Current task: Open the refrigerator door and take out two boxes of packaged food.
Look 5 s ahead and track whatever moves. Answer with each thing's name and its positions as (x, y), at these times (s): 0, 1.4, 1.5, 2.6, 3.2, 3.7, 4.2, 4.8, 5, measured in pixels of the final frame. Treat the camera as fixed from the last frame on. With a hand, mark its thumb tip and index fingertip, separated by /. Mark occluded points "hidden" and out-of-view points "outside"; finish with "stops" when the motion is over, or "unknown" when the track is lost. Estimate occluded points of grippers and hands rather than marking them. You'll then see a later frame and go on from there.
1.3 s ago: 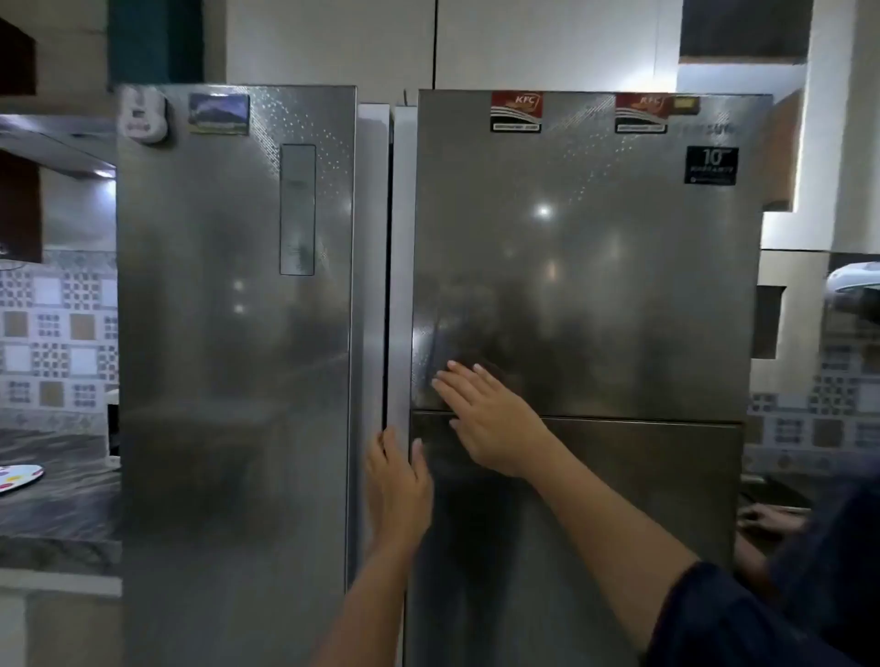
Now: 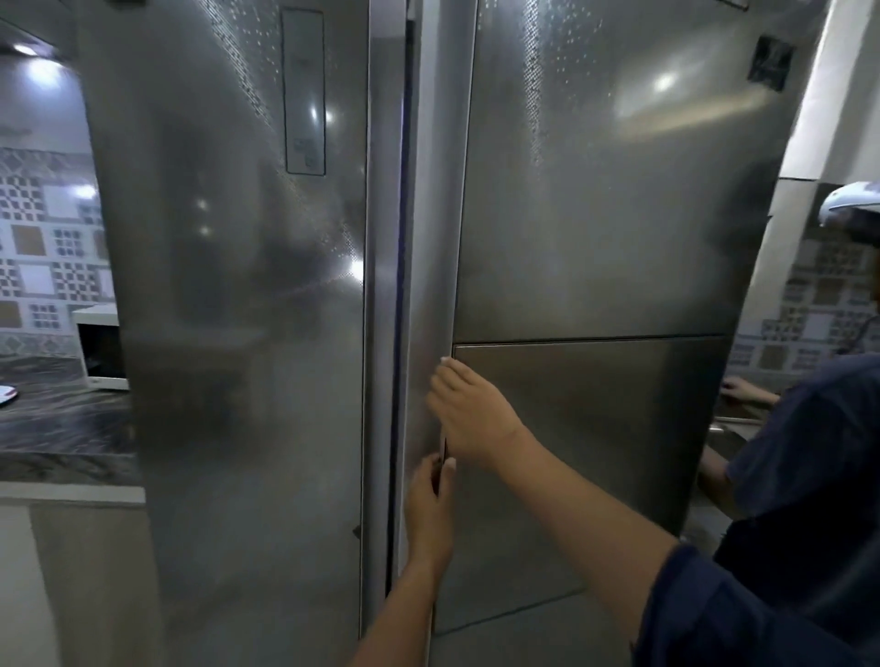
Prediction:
steel refrigerator door with bottle racks: (591, 344) outside outside outside outside stops
left hand: (453, 458)/(457, 458) (703, 312)/(678, 314) (752, 310)/(694, 306) outside (656, 376)/(663, 340) (472, 350)/(463, 335) (465, 342)/(450, 339) (482, 351)/(468, 347) (479, 345)/(463, 341)
right hand: (444, 421)/(442, 396) outside outside outside (737, 406)/(731, 358) (534, 368)/(536, 352) (517, 347)/(530, 341) (511, 354)/(526, 349) (508, 353)/(522, 348)

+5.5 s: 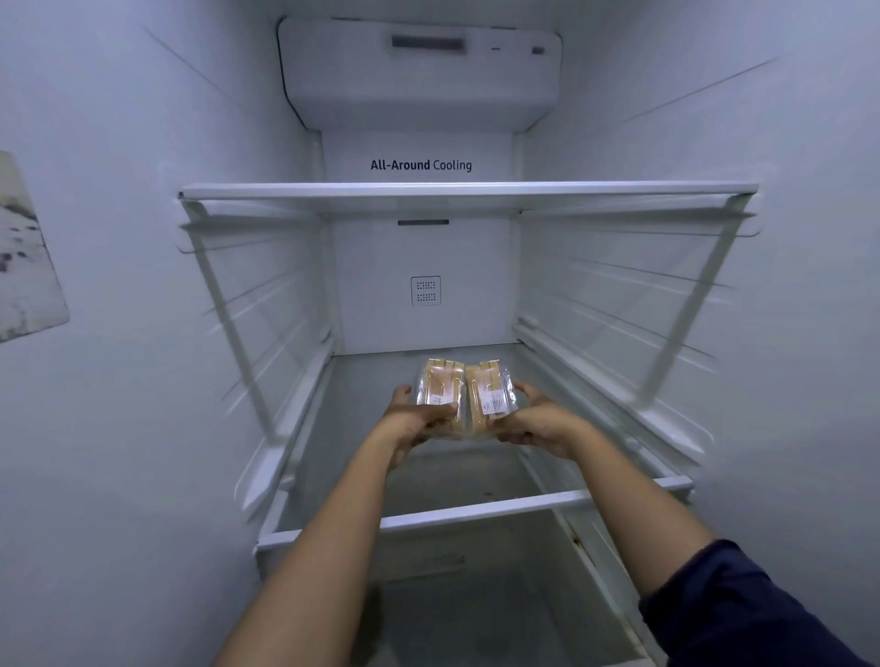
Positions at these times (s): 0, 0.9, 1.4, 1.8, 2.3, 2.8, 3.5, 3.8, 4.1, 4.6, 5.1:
clear plastic sandwich box: (441, 393) (408, 585) hidden hidden hidden hidden outside outside outside outside outside
clear plastic sandwich box: (491, 393) (626, 444) hidden hidden hidden hidden outside outside outside outside outside
left hand: (456, 411)/(427, 392) (464, 605)/(332, 461) unknown
right hand: (487, 431)/(500, 385) (601, 545)/(671, 407) unknown

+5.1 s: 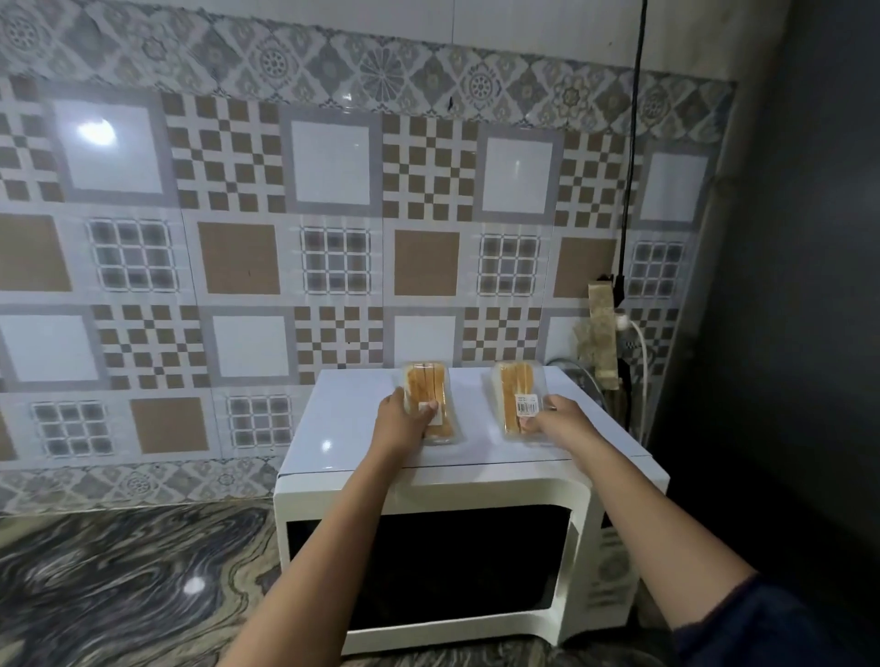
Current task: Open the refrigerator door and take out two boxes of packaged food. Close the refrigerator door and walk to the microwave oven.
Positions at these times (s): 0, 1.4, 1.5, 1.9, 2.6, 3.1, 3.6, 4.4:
clear plastic sandwich box: (430, 402) outside outside hidden hidden hidden hidden hidden
clear plastic sandwich box: (518, 400) outside outside hidden hidden hidden hidden hidden

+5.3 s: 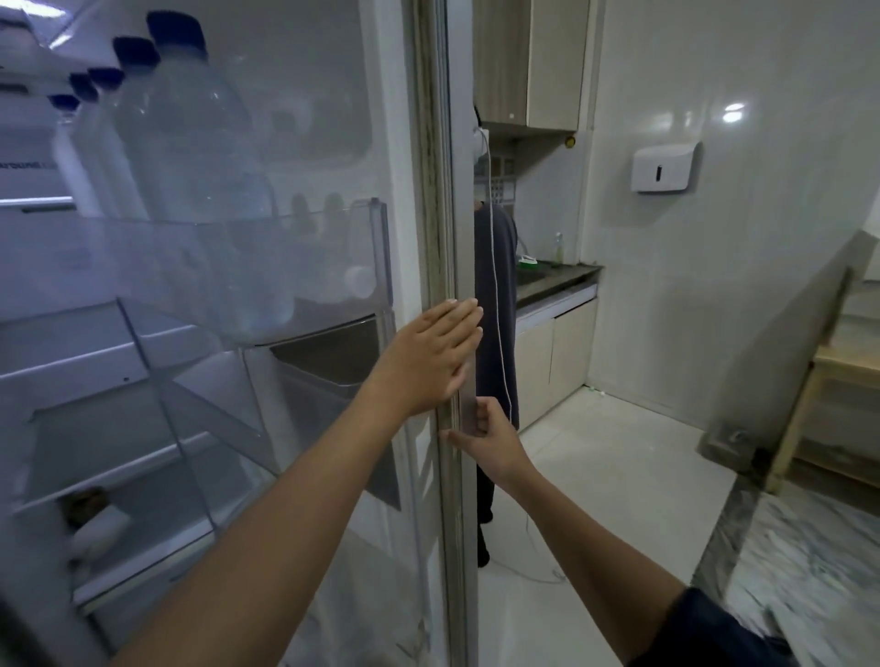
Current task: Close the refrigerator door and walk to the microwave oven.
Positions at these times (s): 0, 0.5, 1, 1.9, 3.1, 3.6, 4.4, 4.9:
steel refrigerator door with bottle racks: (316, 385) (245, 424) (86, 374) (95, 287) (93, 279) (37, 290) hidden hidden
left hand: (464, 363)/(469, 329) (287, 437)/(316, 381) (29, 418)/(27, 341) outside outside outside unknown
right hand: (438, 433)/(459, 403) (282, 526)/(320, 489) (145, 461)/(117, 465) outside (45, 297)/(20, 241) outside unknown

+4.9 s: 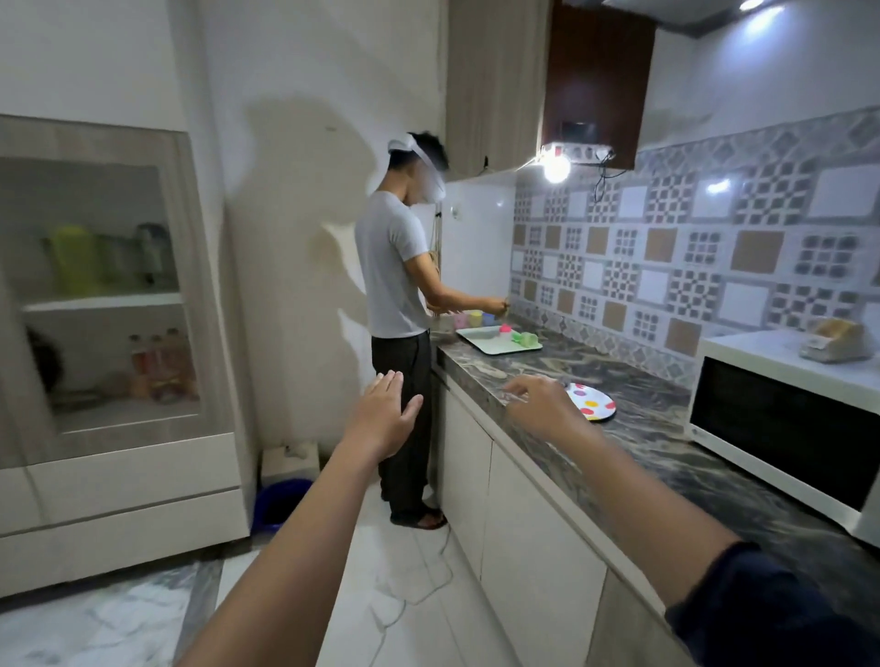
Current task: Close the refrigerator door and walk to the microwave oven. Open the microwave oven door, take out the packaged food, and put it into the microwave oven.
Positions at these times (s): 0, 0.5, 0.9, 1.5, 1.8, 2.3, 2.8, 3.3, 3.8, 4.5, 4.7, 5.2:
white microwave door with dark window: (784, 433) (784, 433) (784, 433) (784, 433) (764, 414) (765, 414) (761, 419) (710, 414) (640, 402) (627, 390) (622, 386) (652, 424)
left hand: (419, 393)/(397, 369) (509, 340)/(498, 327) (641, 351)/(637, 346) outside outside/(872, 457) outside/(869, 457) (859, 462)/(823, 459) (730, 447)/(721, 454) (596, 409)/(606, 414) (565, 391)/(565, 409) (563, 382)/(568, 394) (629, 367)/(629, 366)
right hand: (513, 403)/(507, 392) (558, 364)/(556, 360) (687, 364)/(687, 362) outside outside outside outside (739, 387)/(736, 387) (605, 371)/(614, 355) (580, 356)/(588, 342) (578, 356)/(583, 348) (673, 375)/(674, 377)

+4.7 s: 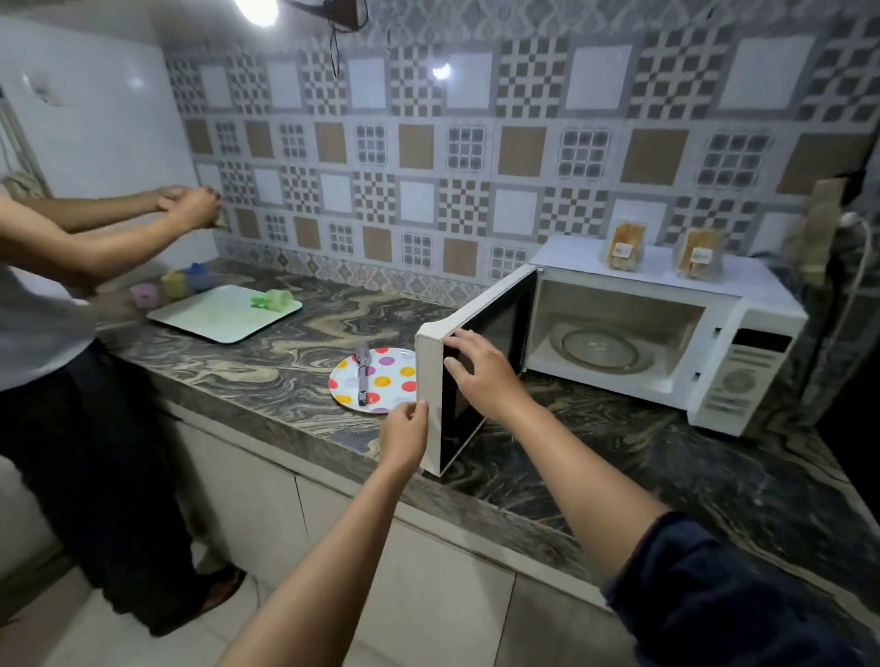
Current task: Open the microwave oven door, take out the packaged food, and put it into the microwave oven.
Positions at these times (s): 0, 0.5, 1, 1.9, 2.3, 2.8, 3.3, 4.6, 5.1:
clear plastic sandwich box: (624, 246) (624, 246) (624, 246) (624, 247) (633, 243) (638, 244) (631, 346) (608, 452) (608, 451)
clear plastic sandwich box: (700, 253) (700, 253) (700, 253) (694, 253) (679, 247) (693, 255) (699, 358) (707, 477) (706, 475)
white microwave door with dark window: (478, 360) (450, 357) stops
left hand: (425, 398)/(431, 408) (564, 368)/(544, 359) (681, 262)/(657, 250) (640, 259)/(607, 240) (646, 262)/(628, 244) (648, 270)/(644, 241) (644, 384)/(614, 326) (592, 474)/(578, 456) (589, 501)/(578, 465)
right hand: (447, 355)/(442, 335) (645, 372)/(628, 367) (766, 290)/(755, 290) (673, 256)/(720, 251) (662, 264)/(706, 240) (674, 282)/(714, 255) (678, 390)/(727, 350) (699, 459)/(713, 444) (615, 493)/(615, 488)

